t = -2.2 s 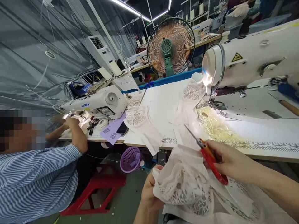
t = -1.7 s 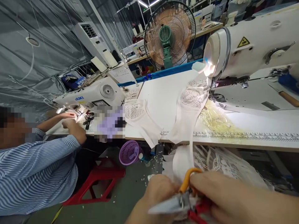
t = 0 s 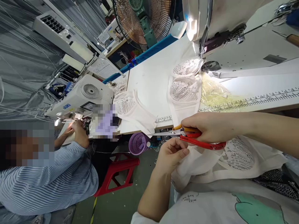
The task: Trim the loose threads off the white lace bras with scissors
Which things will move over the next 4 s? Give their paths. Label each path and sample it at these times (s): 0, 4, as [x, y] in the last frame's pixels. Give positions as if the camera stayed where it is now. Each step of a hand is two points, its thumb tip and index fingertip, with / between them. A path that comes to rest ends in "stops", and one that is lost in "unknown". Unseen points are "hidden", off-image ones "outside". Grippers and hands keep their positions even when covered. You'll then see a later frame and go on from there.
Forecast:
red and yellow handled scissors: [186, 134] [280, 128]
white lace bra: [210, 161] [218, 167]
left hand: [191, 150]/[184, 150] [232, 139]/[229, 113]
right hand: [194, 140]/[197, 135] [249, 142]/[259, 143]

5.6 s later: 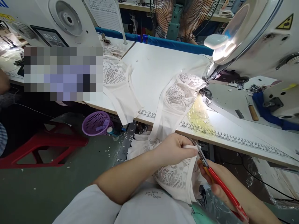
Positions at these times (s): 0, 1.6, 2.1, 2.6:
red and yellow handled scissors: [208, 169] [173, 184] [199, 192] [230, 202]
white lace bra: [178, 174] [154, 170] [158, 191] [169, 186]
left hand: [200, 152]/[183, 155] [139, 142]/[137, 142] [125, 164]/[125, 163] [123, 162]/[121, 158]
right hand: [212, 190]/[205, 180] [179, 175]/[170, 175] unknown

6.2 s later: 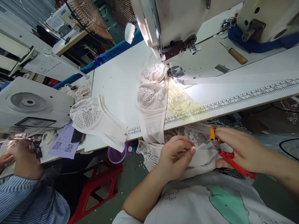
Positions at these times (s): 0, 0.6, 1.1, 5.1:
red and yellow handled scissors: hidden [215, 151] [215, 151] [184, 162]
left hand: [194, 151]/[195, 155] [191, 148]/[190, 154] [192, 149]/[188, 154] [138, 182]/[139, 189]

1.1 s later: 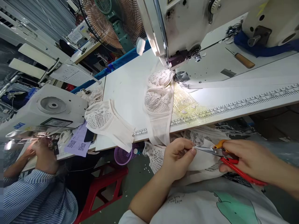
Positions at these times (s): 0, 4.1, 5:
red and yellow handled scissors: [222, 154] [190, 163] [165, 141]
white lace bra: hidden [172, 186] [181, 175]
left hand: [198, 151]/[194, 156] [145, 181]/[146, 188] [165, 158]/[161, 157]
right hand: [216, 162]/[235, 161] [191, 169]/[192, 166] [168, 149]/[173, 144]

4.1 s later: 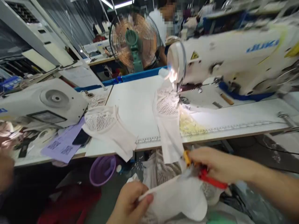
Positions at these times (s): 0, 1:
red and yellow handled scissors: [196, 169] [173, 148]
white lace bra: [175, 199] [188, 182]
left hand: [147, 192]/[145, 204] [173, 164]/[167, 165]
right hand: [197, 175]/[199, 171] [175, 156]/[181, 150]

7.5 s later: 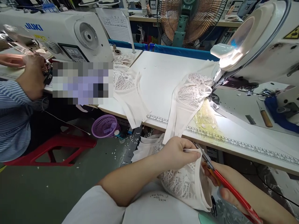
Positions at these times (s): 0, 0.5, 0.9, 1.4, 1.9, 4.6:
red and yellow handled scissors: [219, 164] [210, 169] [219, 164] [208, 188] hidden hidden
white lace bra: [186, 180] [185, 180] [185, 178] [172, 173] [177, 174] [172, 171]
left hand: [201, 155]/[193, 160] [198, 154]/[190, 160] [195, 150]/[189, 156] [167, 146]/[164, 145] [148, 143]/[144, 142] [157, 150]/[155, 151]

